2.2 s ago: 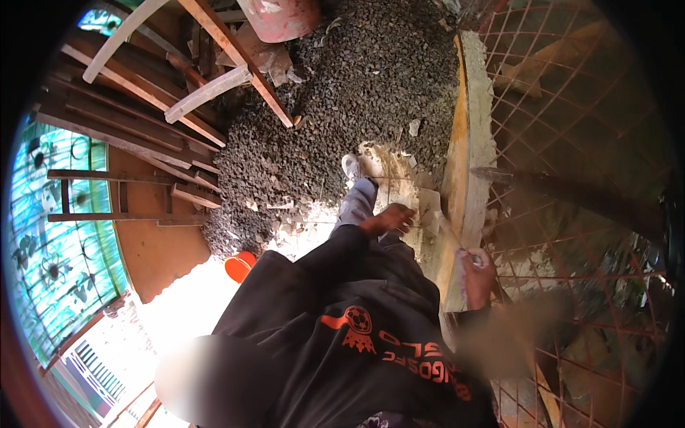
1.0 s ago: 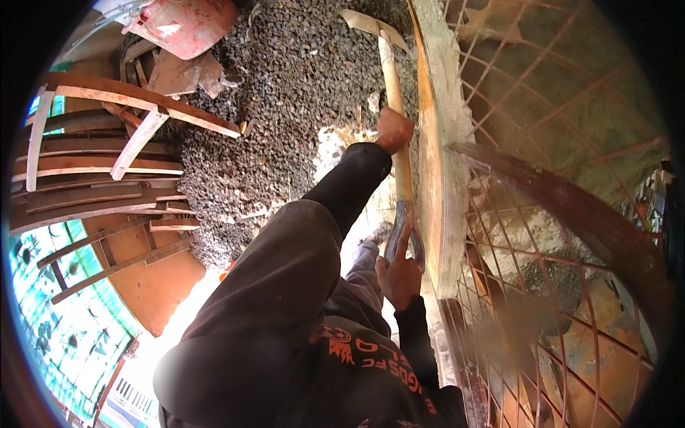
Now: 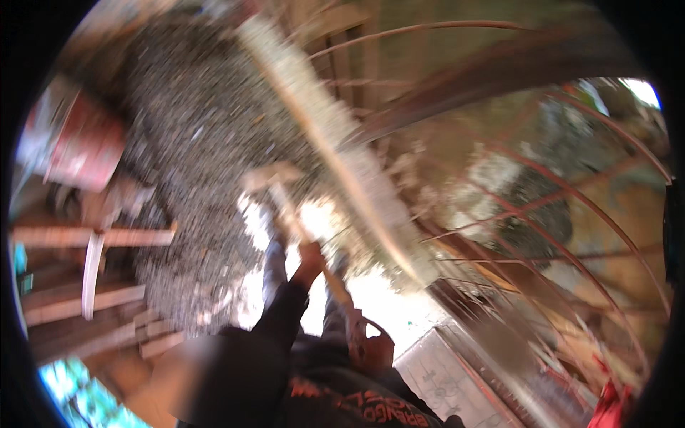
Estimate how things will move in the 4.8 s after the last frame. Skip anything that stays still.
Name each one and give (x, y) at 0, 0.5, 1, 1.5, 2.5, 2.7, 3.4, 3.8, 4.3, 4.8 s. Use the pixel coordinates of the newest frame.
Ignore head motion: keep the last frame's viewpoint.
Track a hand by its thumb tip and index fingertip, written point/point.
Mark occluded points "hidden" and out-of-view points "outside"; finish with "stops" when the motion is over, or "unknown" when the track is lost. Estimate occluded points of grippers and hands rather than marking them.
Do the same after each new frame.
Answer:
shovel with wooden shaft and purple D-grip: (312, 251) (252, 192) (247, 190) (224, 165) (252, 226) (265, 234) (305, 294) (340, 299) (348, 268) (336, 247)
left hand: (325, 243)/(323, 246) (242, 167)/(240, 172) (236, 167)/(234, 171) (211, 149)/(212, 147) (239, 189)/(241, 195) (256, 207)/(259, 210) (289, 267)/(288, 267) (339, 290)/(339, 286) (348, 257)/(351, 260) (329, 227)/(330, 227)
right hand: (351, 342)/(360, 323) (340, 245)/(329, 246) (337, 236)/(332, 245) (302, 194)/(290, 216) (330, 280)/(322, 297) (348, 289)/(341, 304) (375, 359)/(377, 354) (420, 356)/(423, 354) (418, 341)/(409, 340) (403, 303)/(402, 306)

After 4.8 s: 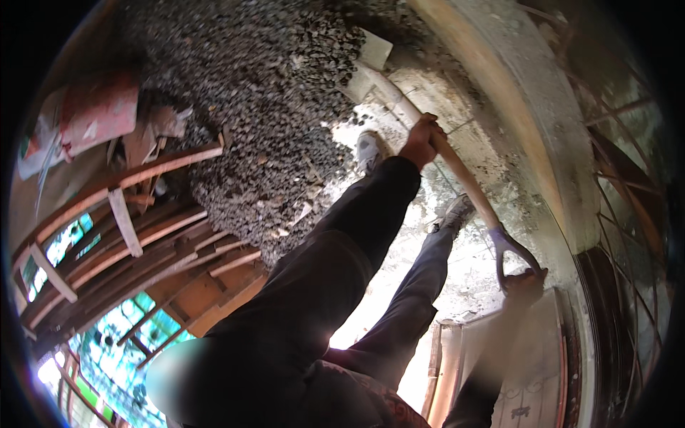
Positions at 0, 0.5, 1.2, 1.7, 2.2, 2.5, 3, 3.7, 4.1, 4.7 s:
shovel with wooden shaft and purple D-grip: (444, 150) (356, 224) (485, 194) (394, 124) (346, 227) (316, 265) (473, 188) (402, 121) (388, 190) (382, 257)
left hand: (434, 117)/(435, 116) (330, 191)/(331, 202) (493, 187)/(496, 186) (382, 102)/(381, 100) (316, 187)/(318, 197) (289, 225)/(295, 232) (489, 190)/(494, 189) (398, 98)/(400, 94) (363, 155)/(363, 161) (361, 220)/(363, 222)
right hand: (533, 270)/(529, 271) (486, 300)/(485, 301) (564, 362)/(561, 352) (543, 196)/(530, 213) (480, 296)/(484, 298) (431, 345)/(438, 338) (553, 365)/(546, 357) (521, 228)/(503, 238) (523, 271)/(514, 273) (481, 329)/(485, 329)

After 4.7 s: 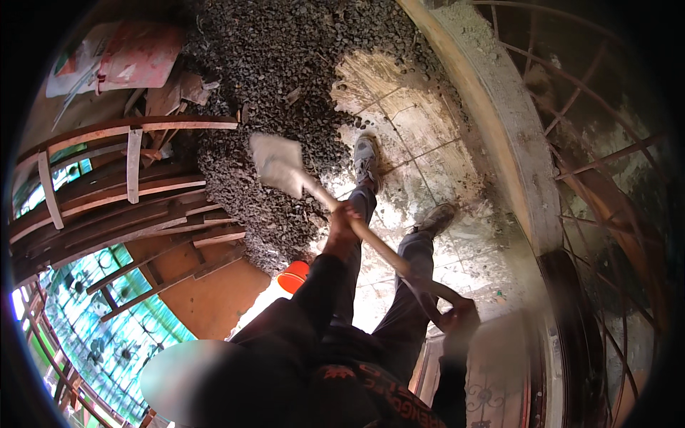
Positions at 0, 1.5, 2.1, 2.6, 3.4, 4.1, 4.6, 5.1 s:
shovel with wooden shaft and purple D-grip: (362, 230) (349, 220) (432, 191) (376, 126) (334, 202) (393, 185) (392, 131) (306, 217)
left hand: (347, 202)/(349, 203) (322, 192)/(323, 201) (436, 184)/(441, 184) (379, 119)/(381, 119) (320, 180)/(321, 184) (401, 172)/(402, 176) (384, 116)/(385, 120) (301, 193)/(302, 198)
right hand: (446, 304)/(450, 308) (433, 293)/(444, 289) (486, 328)/(490, 329) (451, 201)/(437, 211) (439, 245)/(443, 254) (511, 261)/(507, 262) (512, 155)/(518, 154) (384, 249)/(396, 252)

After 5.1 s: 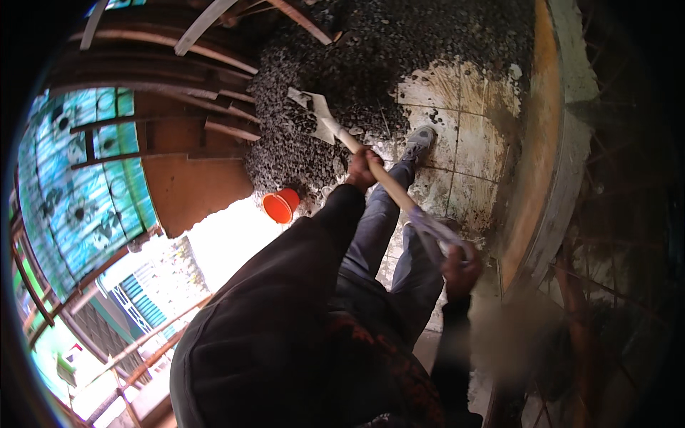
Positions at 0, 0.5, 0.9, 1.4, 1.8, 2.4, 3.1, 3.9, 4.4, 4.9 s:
shovel with wooden shaft and purple D-grip: (381, 174) (428, 204) (472, 198) (430, 189) (300, 218) (329, 261) (293, 272) (283, 259) (289, 261) (290, 251)
left hand: (371, 145)/(370, 150) (429, 183)/(430, 187) (493, 211)/(494, 211) (423, 163)/(424, 168) (307, 172)/(308, 179) (369, 239)/(380, 246) (291, 282)/(295, 284) (287, 281)/(292, 279) (301, 270)/(304, 268) (293, 241)/(293, 248)
right hand: (453, 247)/(453, 252) (490, 307)/(494, 304) (521, 266)/(525, 264) (505, 257)/(503, 259) (305, 309)/(321, 308) (327, 348)/(341, 347) (295, 284)/(308, 284) (277, 270)/(299, 269) (286, 279)/(308, 267) (290, 254)/(312, 250)

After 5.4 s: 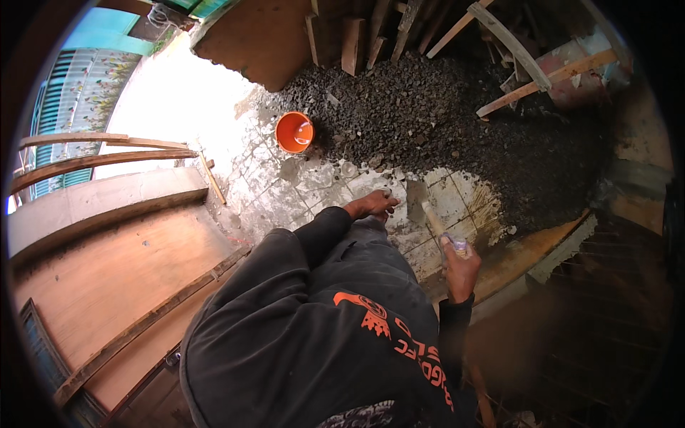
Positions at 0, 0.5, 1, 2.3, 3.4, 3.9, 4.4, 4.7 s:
shovel with wooden shaft and purple D-grip: (435, 221) (399, 135) (369, 122) (513, 268) (623, 222) (599, 203) (587, 233) (628, 243)
left hand: (397, 200)/(391, 204) (417, 144)/(419, 150) (381, 130)/(381, 133) (508, 236)/(505, 236) (612, 208)/(611, 209) (581, 189)/(581, 191) (571, 211)/(570, 213) (619, 234)/(617, 235)
right hand: (447, 240)/(449, 245) (442, 161)/(433, 163) (371, 165)/(386, 158) (508, 360)/(500, 357) (643, 275)/(650, 262) (630, 235)/(627, 241) (611, 278)/(608, 284) (647, 295)/(643, 302)

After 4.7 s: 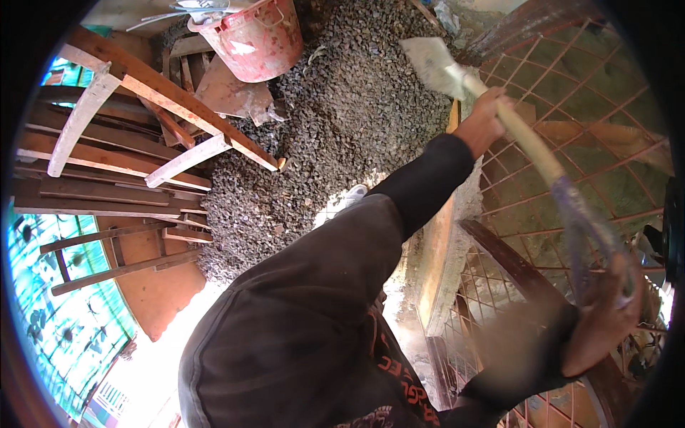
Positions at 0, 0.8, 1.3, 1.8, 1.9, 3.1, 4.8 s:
shovel with wooden shaft and purple D-grip: (514, 124) (472, 133) (412, 230) (421, 248) (430, 241) (397, 251) (386, 242)
left hand: (503, 95)/(501, 100) (458, 103)/(456, 105) (405, 185)/(405, 188) (427, 217)/(425, 221) (437, 207)/(434, 211) (399, 237)/(394, 239) (385, 222)/(384, 227)
right hand: (608, 257)/(610, 256) (512, 177)/(526, 182) (415, 301)/(426, 300) (393, 345)/(400, 348) (393, 340)/(400, 344) (364, 335)/(368, 331) (362, 334)/(368, 331)

